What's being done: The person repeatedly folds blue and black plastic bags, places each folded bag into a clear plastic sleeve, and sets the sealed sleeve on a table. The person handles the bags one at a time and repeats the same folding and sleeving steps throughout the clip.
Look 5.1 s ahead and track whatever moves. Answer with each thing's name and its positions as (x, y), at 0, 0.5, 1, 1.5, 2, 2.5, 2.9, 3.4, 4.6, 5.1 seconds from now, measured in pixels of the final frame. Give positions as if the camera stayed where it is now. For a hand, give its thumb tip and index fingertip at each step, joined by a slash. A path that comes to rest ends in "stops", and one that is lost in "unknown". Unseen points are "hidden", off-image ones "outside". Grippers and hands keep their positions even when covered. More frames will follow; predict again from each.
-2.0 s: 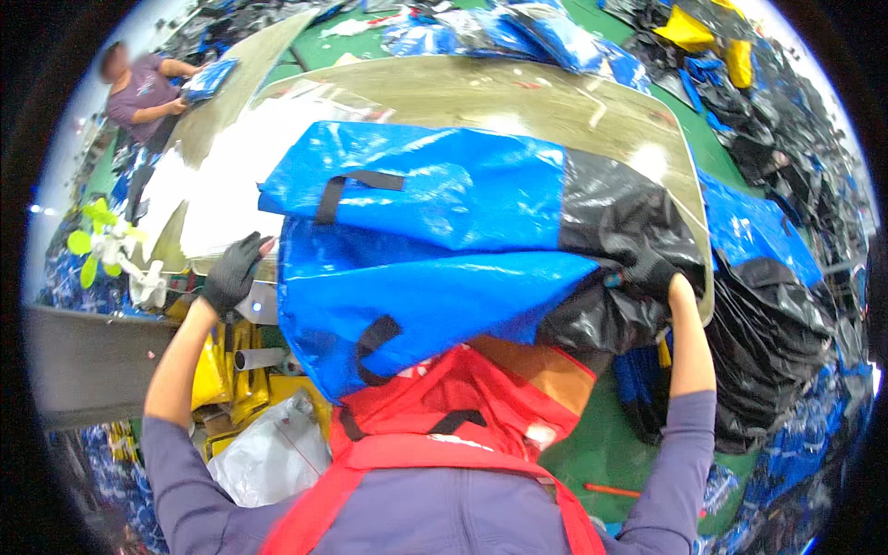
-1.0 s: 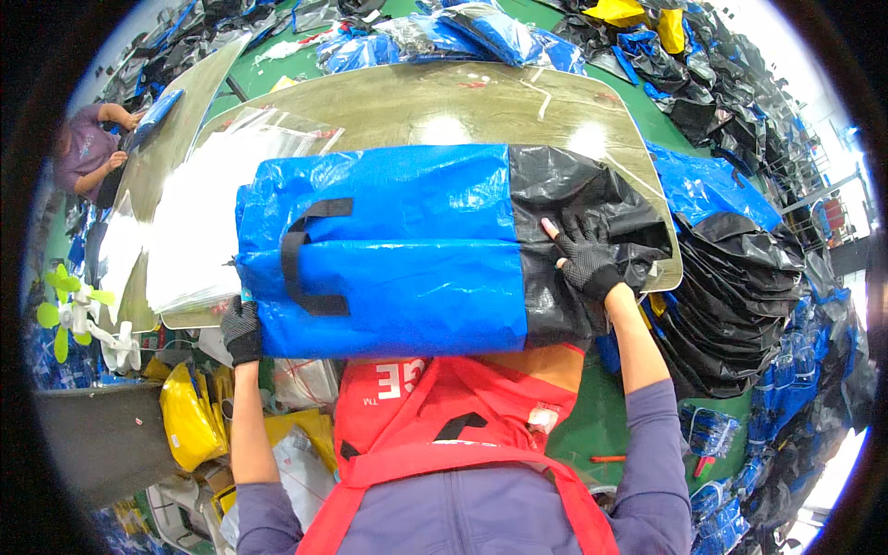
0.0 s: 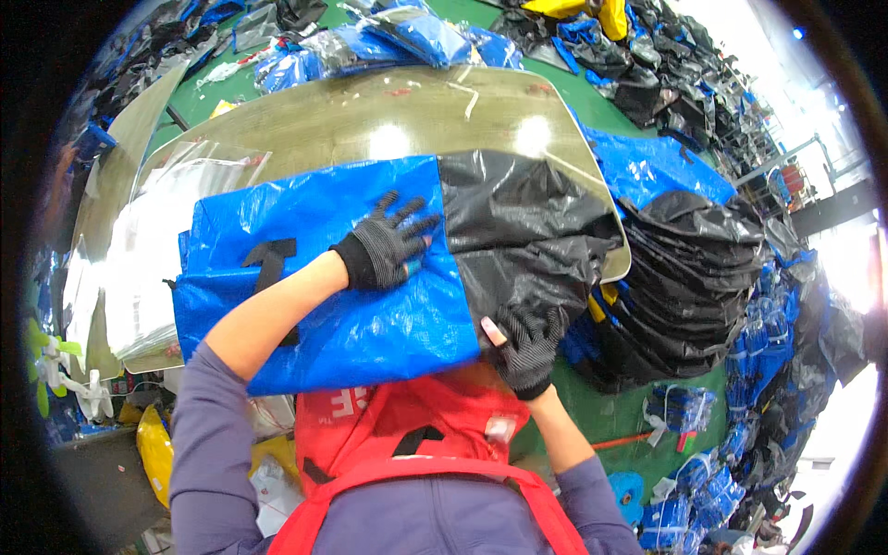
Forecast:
blue and black plastic bag: (402, 271) (395, 297) (391, 294) (406, 285) (414, 275) (378, 281) (350, 302) (365, 310) (358, 304) (444, 291)
left hand: (410, 271)/(428, 241) (302, 387)/(311, 349) (238, 337)/(227, 336) (331, 270)/(313, 236) (513, 289)/(497, 226) (501, 271)/(495, 236) (406, 312)/(408, 260) (303, 311)/(287, 272) (246, 283)/(260, 266) (505, 311)/(533, 279)
right hand: (493, 352)/(490, 325) (469, 232)/(490, 222) (481, 226)/(502, 219) (476, 225)/(499, 221) (573, 246)/(582, 217) (485, 282)/(496, 239) (453, 246)/(465, 229) (398, 293)/(408, 257) (365, 320)/(361, 298) (374, 315)/(369, 289)

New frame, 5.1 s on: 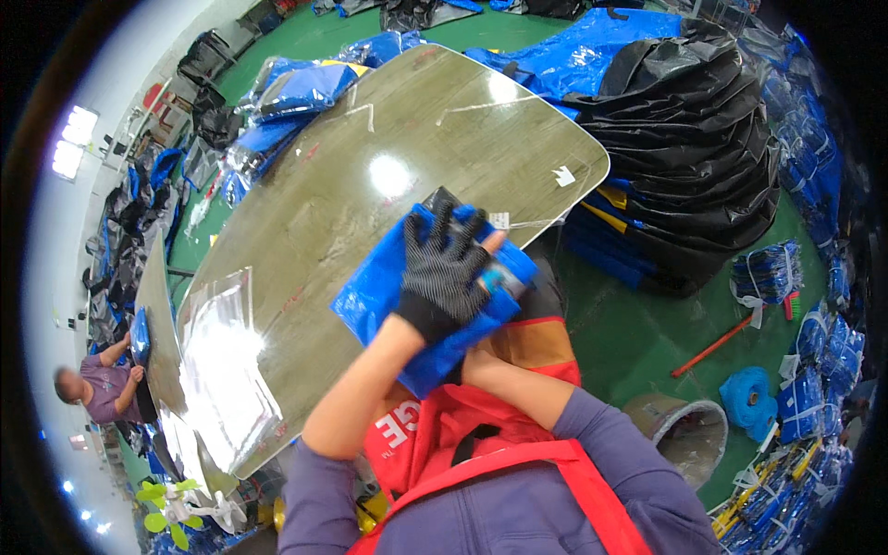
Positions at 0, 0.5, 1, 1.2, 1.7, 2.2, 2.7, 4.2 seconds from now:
blue and black plastic bag: (430, 298) (432, 299) (375, 261) (384, 294) (420, 278) (448, 304) (424, 313) (394, 419)
clear plastic sleeve: hidden hidden hidden (229, 365) (240, 338) (290, 337) (285, 343) (324, 343)
left hand: (485, 290)/(493, 244) (448, 240)/(445, 202) (363, 335)/(341, 322) (373, 346)/(369, 337) (277, 324)/(272, 318) (342, 337)/(332, 333) (320, 332)/(319, 331) (335, 409)/(335, 391)
right hand: (393, 348)/(381, 327) (467, 327)/(458, 263) (435, 275)/(441, 251) (426, 296)/(428, 273) (458, 271)/(461, 253) (475, 276)/(479, 256) (452, 289)/(451, 267) (430, 338)/(425, 324)

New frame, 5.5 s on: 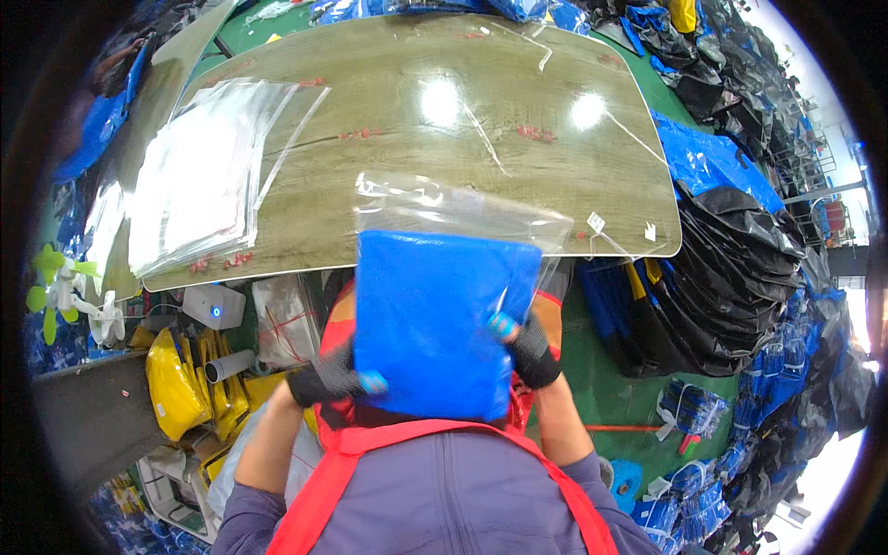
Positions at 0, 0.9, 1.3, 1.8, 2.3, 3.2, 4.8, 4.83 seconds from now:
blue and black plastic bag: (438, 323) (413, 330) (408, 332) (399, 325) (420, 330) (428, 257) (416, 313) (415, 315)
clear plastic sleeve: (447, 277) (405, 273) (410, 289) (399, 290) (420, 302) (429, 283) (416, 306) (415, 306)
left hand: (386, 390)/(389, 329) (377, 373)/(373, 314) (346, 341)/(344, 299) (373, 364)/(367, 320) (357, 337)/(352, 300) (357, 268)/(352, 218) (326, 199)/(329, 203) (324, 188)/(327, 195)
right hand: (494, 332)/(480, 315) (467, 337)/(469, 300) (451, 366)/(451, 321) (456, 351)/(452, 308) (466, 316)/(458, 301) (518, 213)/(501, 160) (511, 209)/(521, 207) (511, 197)/(519, 198)

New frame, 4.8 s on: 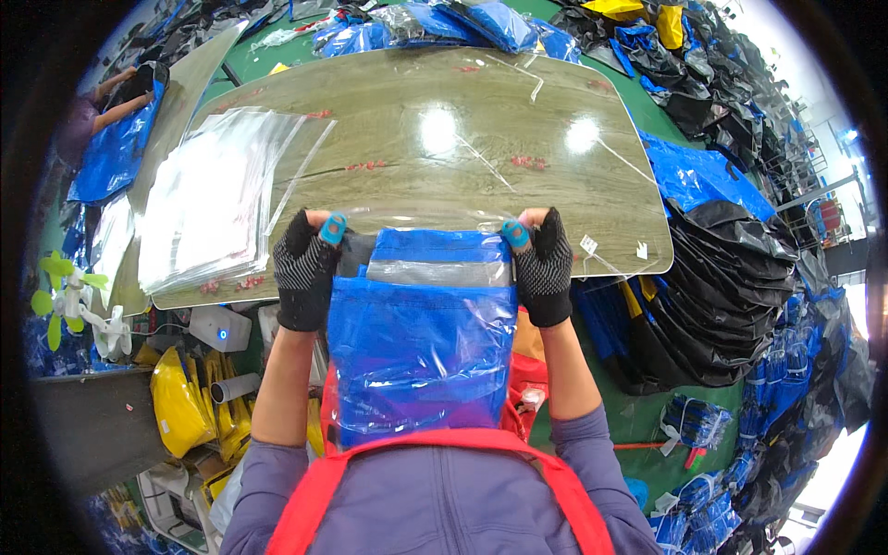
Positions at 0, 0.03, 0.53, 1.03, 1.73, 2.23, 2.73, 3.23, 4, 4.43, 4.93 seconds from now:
blue and black plastic bag: (420, 333) (420, 335) (400, 296) (393, 332) (410, 311) (413, 317) (411, 318) (391, 320) (380, 340) (318, 245) (423, 19)
clear plastic sleeve: (420, 326) (420, 327) (400, 289) (392, 314) (412, 291) (413, 299) (411, 303) (389, 300) (382, 336) (322, 234) (423, 19)
blue and black plastic bag: (710, 201) (710, 201) (710, 201) (710, 201) (710, 201) (710, 201) (710, 201) (710, 201) (710, 201) (734, 205) (727, 164)
thin adhesive backing strip: hidden hidden hidden hidden hidden hidden (370, 186) (421, 154) (445, 161) stops
left hand: (337, 227)/(339, 231) (335, 217)/(337, 224) (503, 165)/(504, 86) (344, 275)/(349, 272) (333, 184)/(345, 185) (350, 200)/(359, 188) (351, 203)/(357, 185) (303, 185)/(315, 188) (291, 262)/(281, 232) (255, 188)/(276, 179) (356, 148)/(388, 159)
right hand: (506, 235)/(515, 233) (506, 224)/(513, 224) (410, 158)/(397, 156) (455, 214)/(437, 224) (486, 189)/(489, 186) (379, 179)/(382, 169) (367, 198)/(358, 182) (524, 129)/(526, 131) (428, 297)/(415, 247) (679, 212)/(690, 199) (700, 247)/(703, 239)

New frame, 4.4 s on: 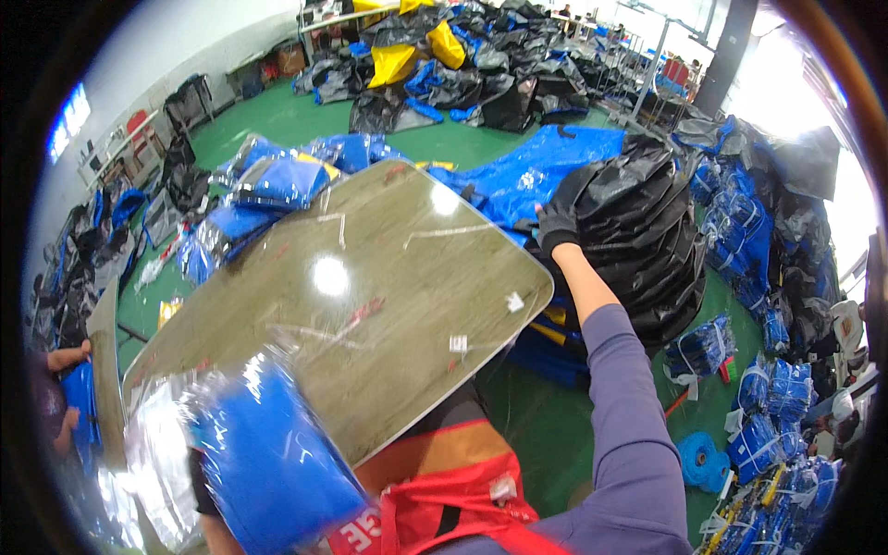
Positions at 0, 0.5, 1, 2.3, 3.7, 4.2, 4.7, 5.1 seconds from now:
blue and black plastic bag: (275, 461) (227, 230) stops
clear plastic sleeve: (272, 451) (226, 232) stops
blue and black plastic bag: (576, 173) (510, 177) (395, 421) (335, 402) (338, 431) (308, 474) (312, 466) (335, 420)
left hand: (195, 453)/(206, 437) (238, 388)/(268, 379) (164, 399)/(186, 384) (202, 469)/(178, 450) (285, 533)/(251, 522) outside (238, 534)/(255, 526) outside
right hand: (537, 223)/(538, 203) (552, 266)/(551, 255) (564, 339)/(576, 344) (522, 338)/(533, 328) (417, 371)/(394, 322) (445, 376)/(410, 327) (446, 373)/(414, 324) (462, 367)/(427, 322)

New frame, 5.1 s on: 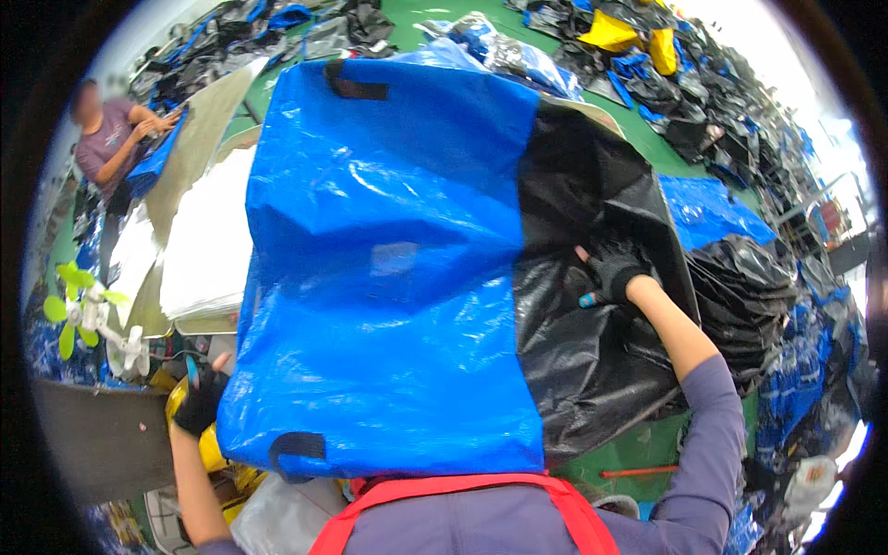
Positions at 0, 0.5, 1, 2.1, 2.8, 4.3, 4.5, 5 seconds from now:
blue and black plastic bag: (458, 271) (454, 283) (465, 265) (477, 308) (477, 319) (471, 271) (453, 272) (453, 275)
left hand: (241, 391)/(246, 372) (492, 410)/(511, 364) (479, 246)/(481, 213) (377, 257)/(372, 218) (439, 264)/(438, 220) (282, 379)/(286, 348) (254, 376)/(252, 350) (296, 330)/(269, 297)
right hand: (583, 299)/(575, 247) (546, 237)/(538, 207) (549, 209)/(547, 181) (551, 261)/(565, 217) (606, 258)/(622, 225) (568, 269)/(582, 269) (568, 263)/(583, 261) (550, 262)/(573, 262)

